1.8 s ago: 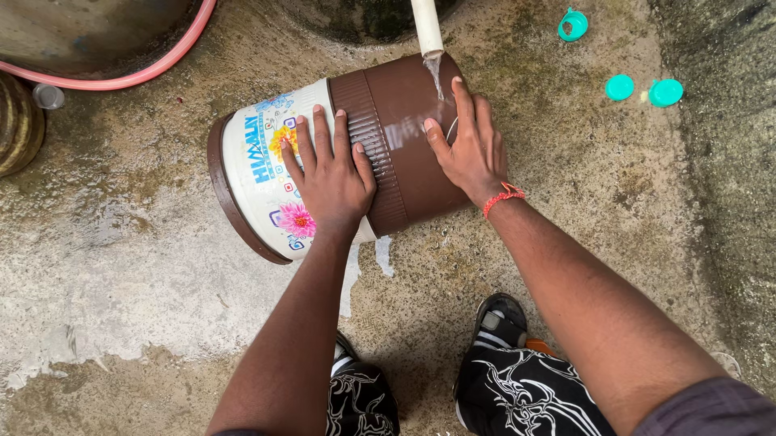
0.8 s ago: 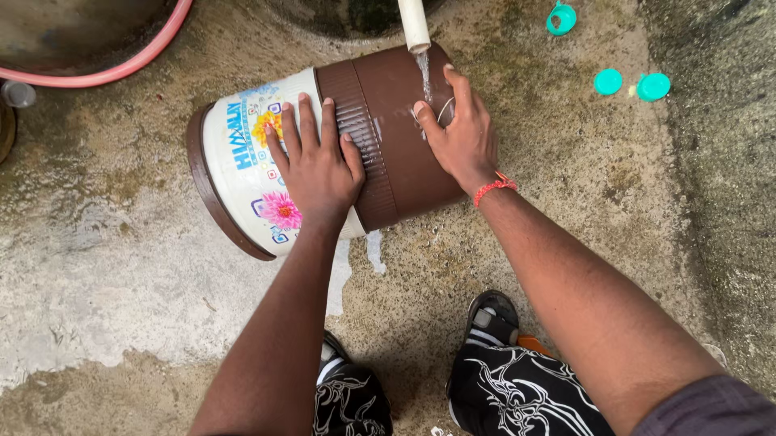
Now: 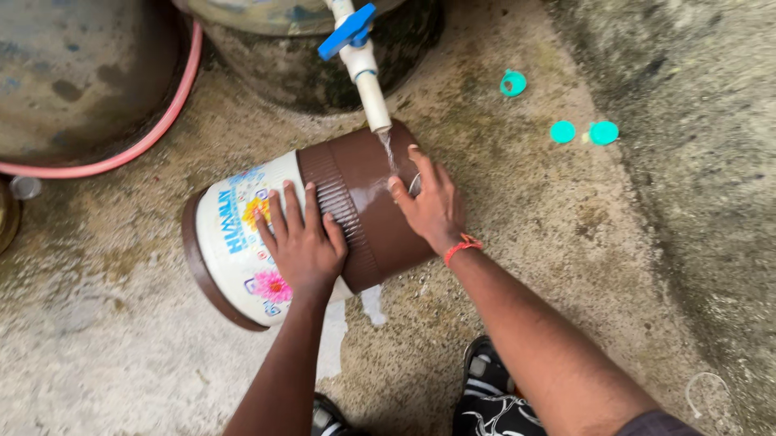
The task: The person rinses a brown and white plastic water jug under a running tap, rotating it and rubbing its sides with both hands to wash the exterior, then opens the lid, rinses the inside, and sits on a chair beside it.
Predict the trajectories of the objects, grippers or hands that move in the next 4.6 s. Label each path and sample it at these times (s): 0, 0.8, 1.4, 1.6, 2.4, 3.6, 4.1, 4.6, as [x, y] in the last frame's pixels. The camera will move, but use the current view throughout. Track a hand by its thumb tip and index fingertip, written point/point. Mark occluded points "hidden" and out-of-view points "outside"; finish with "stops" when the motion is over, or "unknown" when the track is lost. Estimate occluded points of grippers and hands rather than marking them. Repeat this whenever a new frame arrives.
left hand: [325, 215]/[308, 184] [321, 215]/[305, 187] [320, 215]/[304, 187] [319, 214]/[302, 186] [320, 218]/[305, 190] [342, 207]/[307, 178] [391, 157]/[366, 139] [402, 169]/[386, 141]
right hand: [392, 181]/[412, 145] [387, 185]/[408, 140] [389, 183]/[408, 145] [391, 177]/[409, 140] [365, 164]/[377, 137] [397, 147]/[421, 158] [407, 152]/[422, 164] [414, 151]/[420, 161]

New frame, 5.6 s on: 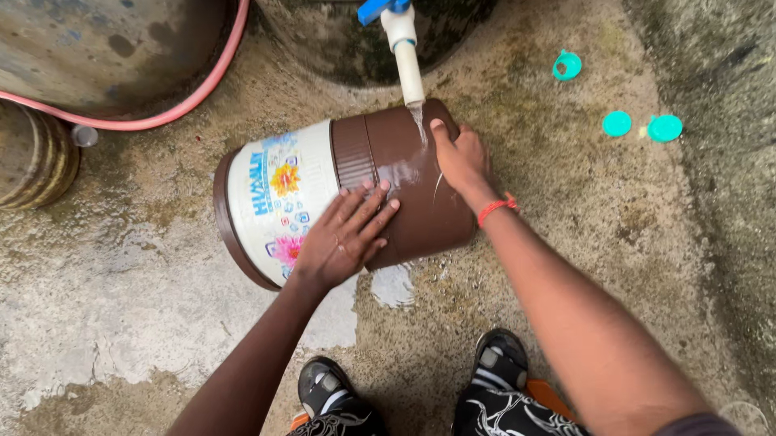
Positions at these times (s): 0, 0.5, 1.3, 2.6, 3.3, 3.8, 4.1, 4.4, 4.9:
brown and white plastic water jug: [346, 194] [344, 188] [351, 168] [359, 191] [353, 184] [357, 196] stops
left hand: [385, 243]/[397, 202] [325, 217]/[253, 166] [283, 225]/[255, 219] [381, 157]/[367, 125] [352, 153]/[347, 130] [366, 180]/[355, 152] [365, 188]/[351, 162] stops
right hand: [436, 117]/[456, 127] [445, 158]/[455, 136] [456, 154]/[454, 162] [452, 137]/[468, 111] [368, 178]/[375, 133] [427, 147]/[457, 118] [375, 170]/[379, 131] [447, 115]/[458, 96] [455, 131]/[456, 114]

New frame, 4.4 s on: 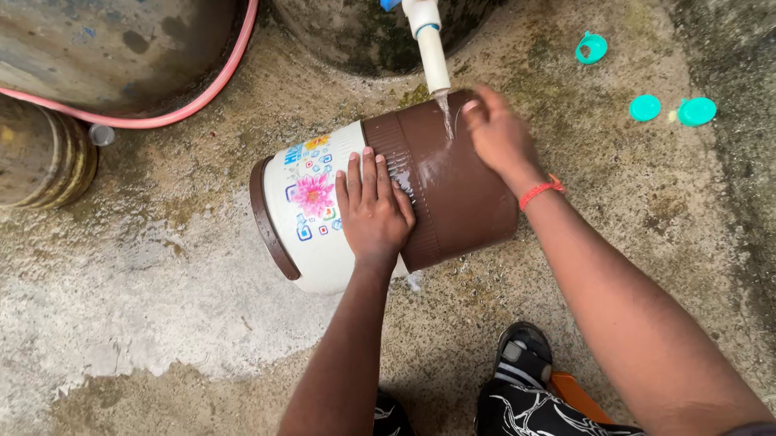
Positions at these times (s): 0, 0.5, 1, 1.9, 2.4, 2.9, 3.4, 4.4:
right hand: [469, 103]/[479, 83] [477, 120]/[478, 102] [480, 117]/[475, 104] [441, 142]/[440, 123] [498, 111]/[482, 123] [506, 115]/[506, 98] [508, 111]/[497, 97] [441, 147]/[450, 119]

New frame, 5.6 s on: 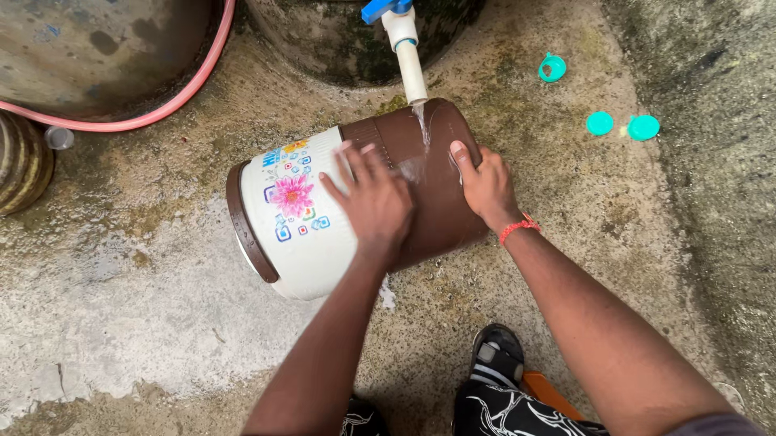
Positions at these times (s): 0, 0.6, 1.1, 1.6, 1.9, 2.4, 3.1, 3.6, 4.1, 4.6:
brown and white plastic water jug: [359, 200] [359, 205] [356, 197] [360, 203] [360, 200] [372, 217] [363, 211] [359, 197] [355, 184] [357, 183]
left hand: [395, 173]/[369, 147] [417, 123]/[399, 125] [417, 238]/[430, 192] [273, 217]/[271, 236] [242, 208]/[260, 218] [253, 187]/[250, 197] [355, 186]/[334, 157] [357, 153]/[329, 139] [329, 147]/[273, 135] [237, 188]/[249, 200]
right hand: [454, 145]/[466, 156] [459, 157]/[467, 168] [455, 128]/[473, 160] [461, 175]/[461, 179] [460, 161]/[456, 175] [460, 161]/[471, 129] [359, 180]/[358, 147] [471, 135]/[490, 125] [436, 152]/[476, 114] [439, 159]/[452, 161]

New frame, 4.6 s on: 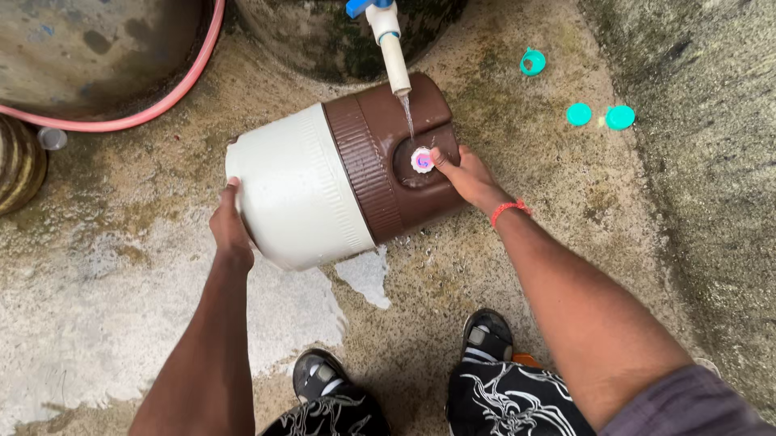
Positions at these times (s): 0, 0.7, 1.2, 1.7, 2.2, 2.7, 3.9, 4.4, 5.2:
brown and white plastic water jug: [347, 173] [357, 188] [353, 191] [349, 186] [351, 186] stops
left hand: [231, 179]/[242, 194] [270, 160]/[230, 173] [392, 154]/[376, 127] [378, 142]/[363, 117] [384, 143]/[369, 118] [385, 146]/[369, 121] [379, 162]/[365, 133] stops
right hand: [425, 147]/[438, 150] [443, 147]/[459, 130] [400, 159]/[413, 153] [425, 193]/[415, 183] [452, 188]/[485, 176] [413, 207]/[422, 180] [437, 194]/[414, 185] [434, 187]/[468, 187] [453, 171]/[465, 144]

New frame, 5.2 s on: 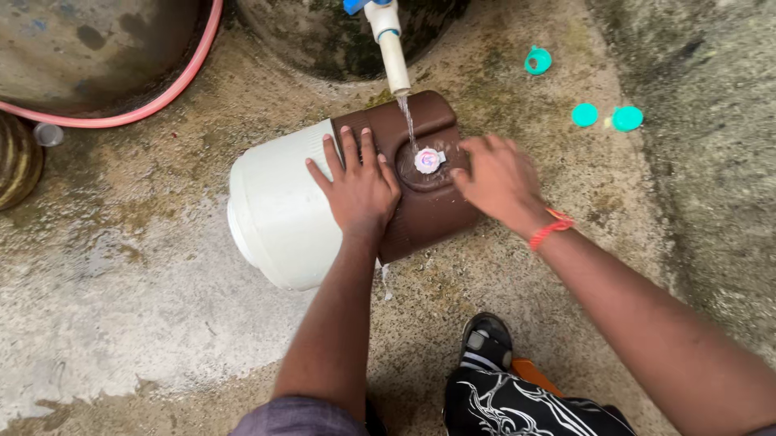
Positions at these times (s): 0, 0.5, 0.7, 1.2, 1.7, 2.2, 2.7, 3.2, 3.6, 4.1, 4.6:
brown and white plastic water jug: [353, 191] [347, 203] [345, 200] [347, 200] [352, 204] [352, 205] [352, 210] [361, 202] [351, 189] [354, 190] [359, 207]
left hand: [380, 159]/[364, 129] [373, 205]/[387, 173] [373, 212]/[380, 190] [367, 192]/[282, 175] [362, 222]/[304, 153] [348, 231]/[318, 155] [346, 233]/[314, 182] [325, 418]/[376, 336] [328, 412]/[388, 314] [273, 347]/[334, 246] [385, 238]/[341, 182]
right hand: [454, 174]/[466, 146] [416, 215]/[434, 197] [435, 255]/[454, 231] [423, 234]/[422, 221] [379, 239]/[382, 230] [376, 250]/[372, 248] [388, 245]/[377, 216] [395, 244]/[395, 202] [397, 227]/[397, 178] [387, 221]/[381, 165] [404, 230]/[402, 182]

